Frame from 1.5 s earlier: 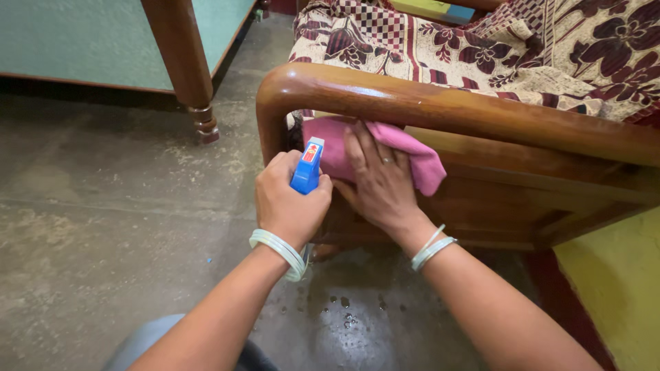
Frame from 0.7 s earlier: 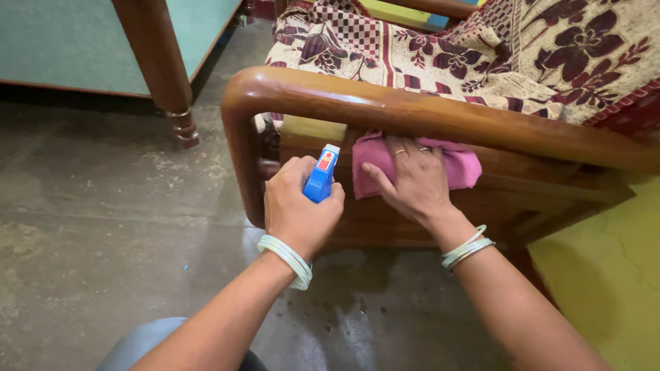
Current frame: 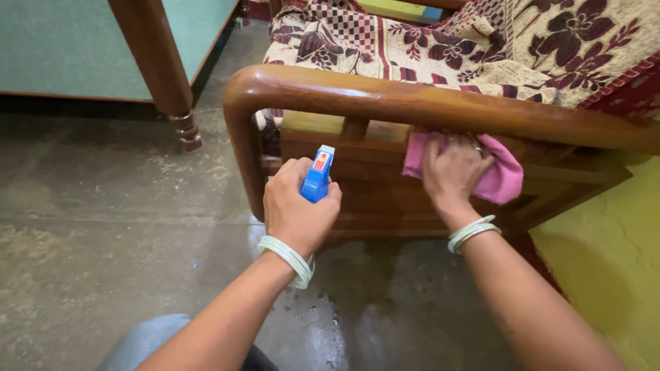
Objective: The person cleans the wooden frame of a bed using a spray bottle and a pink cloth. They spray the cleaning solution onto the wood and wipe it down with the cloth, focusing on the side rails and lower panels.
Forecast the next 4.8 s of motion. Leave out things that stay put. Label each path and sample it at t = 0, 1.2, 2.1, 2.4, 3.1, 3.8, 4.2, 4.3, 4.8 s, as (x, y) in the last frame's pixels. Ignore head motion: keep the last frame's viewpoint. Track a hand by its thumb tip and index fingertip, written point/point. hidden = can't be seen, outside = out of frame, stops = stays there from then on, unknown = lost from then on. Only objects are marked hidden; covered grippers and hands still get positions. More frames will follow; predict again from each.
spray bottle with blue trigger head: (316, 185) (331, 187) (360, 193) (363, 194) (365, 197) (350, 197) (342, 194) (343, 196) (352, 196)
pink cloth: (464, 165) (520, 167) (471, 161) (515, 163) (468, 165) (516, 163) (523, 164) (520, 168) (451, 163)
left hand: (332, 184)/(319, 185) (347, 186)/(338, 187) (378, 193)/(367, 193) (378, 195)/(367, 194) (383, 197)/(371, 196) (368, 197)/(358, 195) (361, 193)/(350, 193) (361, 195)/(350, 194) (369, 196)/(357, 195)
right hand: (436, 133)/(443, 138) (494, 140)/(497, 144) (443, 138)/(450, 135) (488, 138)/(495, 150) (441, 141)/(454, 136) (508, 142)/(515, 148) (522, 146)/(563, 142) (519, 150)/(558, 149) (431, 139)/(443, 133)

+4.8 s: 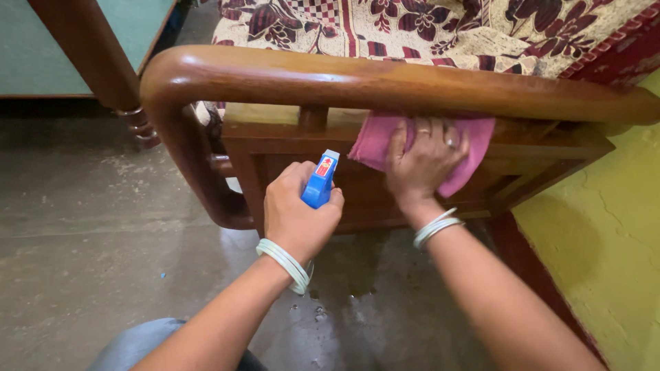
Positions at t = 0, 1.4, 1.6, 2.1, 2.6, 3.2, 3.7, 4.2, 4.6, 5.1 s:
spray bottle with blue trigger head: (318, 191) (270, 218) (262, 221) (257, 235) (280, 244) (315, 240) (339, 234) (361, 224) (375, 220) (392, 220)
pink cloth: (425, 147) (414, 145) (413, 144) (413, 143) (411, 142) (420, 141) (457, 143) (490, 145) (496, 143) (501, 144)
left hand: (336, 189)/(323, 189) (296, 215)/(283, 220) (287, 222)/(271, 221) (279, 241)/(266, 239) (296, 248)/(285, 243) (334, 242)/(319, 240) (348, 241)/(338, 234) (372, 231)/(365, 225) (382, 227)/(377, 221) (398, 226)/(389, 222)
right hand: (402, 124)/(416, 116) (386, 114)/(401, 122) (385, 113)/(397, 119) (388, 113)/(398, 117) (387, 113)/(398, 119) (393, 118)/(406, 128) (432, 119)/(445, 137) (473, 123)/(481, 136) (481, 122)/(485, 131) (487, 125)/(491, 123)

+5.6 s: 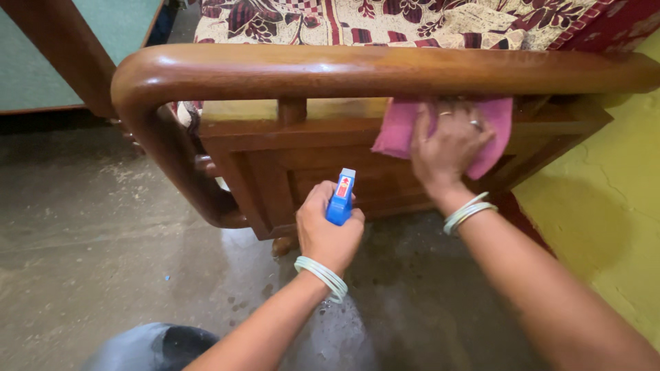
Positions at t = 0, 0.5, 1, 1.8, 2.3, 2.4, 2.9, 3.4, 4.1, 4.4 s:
spray bottle with blue trigger head: (339, 208) (290, 205) (251, 212) (253, 205) (256, 201) (255, 201) (240, 197) (232, 199) (230, 199) (222, 200)
pink cloth: (444, 133) (412, 129) (445, 137) (410, 138) (368, 161) (353, 165) (369, 160) (353, 160) (374, 142) (349, 145)
left hand: (351, 209)/(345, 199) (311, 203)/(304, 194) (280, 208)/(271, 198) (281, 196)/(270, 193) (286, 188)/(271, 195) (285, 187)/(269, 194) (273, 186)/(256, 188) (267, 186)/(252, 189) (261, 186)/(248, 187) (254, 188)/(242, 187)
right hand: (422, 104)/(434, 103) (386, 124)/(405, 103) (432, 118)/(461, 103) (383, 147)/(435, 126) (331, 160)/(388, 152) (310, 170)/(364, 152) (333, 167)/(383, 147) (315, 160)/(369, 147) (335, 150)/(380, 124) (308, 152)/(353, 126)

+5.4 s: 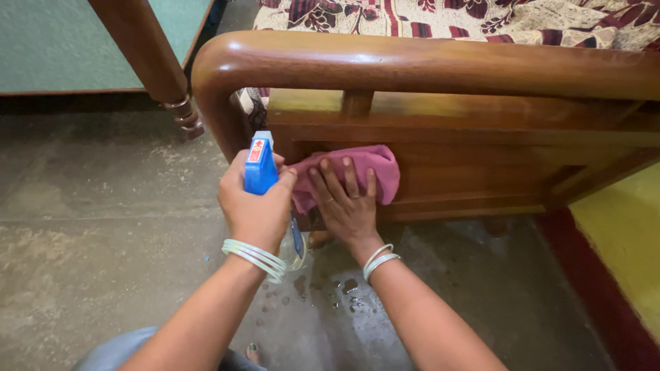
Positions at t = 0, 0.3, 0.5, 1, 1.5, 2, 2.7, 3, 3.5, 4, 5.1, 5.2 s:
pink cloth: (344, 175) (340, 174) (344, 173) (343, 193) (343, 176) (340, 192) (339, 188) (336, 174) (339, 177) (342, 193) (338, 198) (339, 193)
right hand: (317, 192)/(313, 166) (300, 185)/(315, 153) (303, 185)/(320, 155) (297, 209)/(320, 179) (295, 189)/(321, 157) (294, 206)/(318, 175) (298, 207)/(313, 176) (292, 188)/(311, 157) (290, 190)/(316, 161) (296, 207)/(316, 178) (296, 215)/(310, 186) (295, 208)/(311, 178)

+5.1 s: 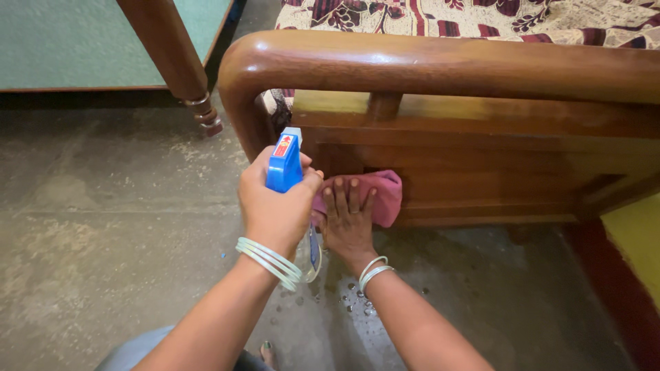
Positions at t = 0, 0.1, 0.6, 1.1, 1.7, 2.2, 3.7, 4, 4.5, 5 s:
pink cloth: (357, 198) (358, 192) (362, 180) (357, 206) (359, 191) (362, 214) (361, 207) (362, 195) (364, 208) (383, 213)
left hand: (315, 171)/(306, 164) (317, 169)/(307, 164) (320, 171)/(311, 167) (315, 172)/(306, 167) (315, 173)/(306, 167) (319, 176)/(310, 171) (325, 174)/(315, 168) (324, 176)/(314, 171) (315, 185)/(306, 180) (320, 182)/(311, 177)
right hand: (314, 214)/(328, 185) (312, 207)/(330, 177) (310, 195)/(332, 164) (318, 223)/(330, 196) (308, 205)/(327, 176) (328, 232)/(332, 206) (321, 226)/(331, 198) (314, 211)/(330, 181) (339, 229)/(331, 204) (365, 228)/(355, 207)

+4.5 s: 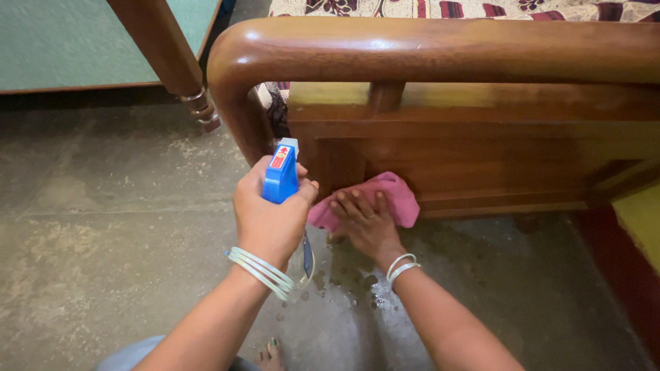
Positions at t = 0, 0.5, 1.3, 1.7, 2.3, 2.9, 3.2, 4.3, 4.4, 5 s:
spray bottle with blue trigger head: (280, 183) (283, 182) (294, 182) (295, 183) (301, 180) (310, 181) (312, 183) (320, 189) (324, 191) (337, 200)
pink cloth: (365, 203) (385, 207) (380, 209) (375, 211) (376, 220) (381, 207) (383, 187) (394, 189) (407, 189) (413, 192)
left hand: (311, 182)/(302, 177) (316, 180)/(306, 175) (325, 181)/(314, 177) (327, 181)/(317, 175) (331, 178)/(321, 175) (339, 182)/(330, 178) (341, 183)/(331, 179) (345, 189)/(334, 186) (347, 190)/(336, 188) (359, 202)/(349, 197)
right hand: (341, 224)/(332, 200) (367, 223)/(356, 202) (367, 230)/(348, 210) (358, 233)/(344, 209) (367, 245)/(344, 222) (352, 228)/(347, 203) (346, 201)/(352, 173) (358, 203)/(369, 173) (371, 199)/(386, 168) (376, 194)/(396, 169)

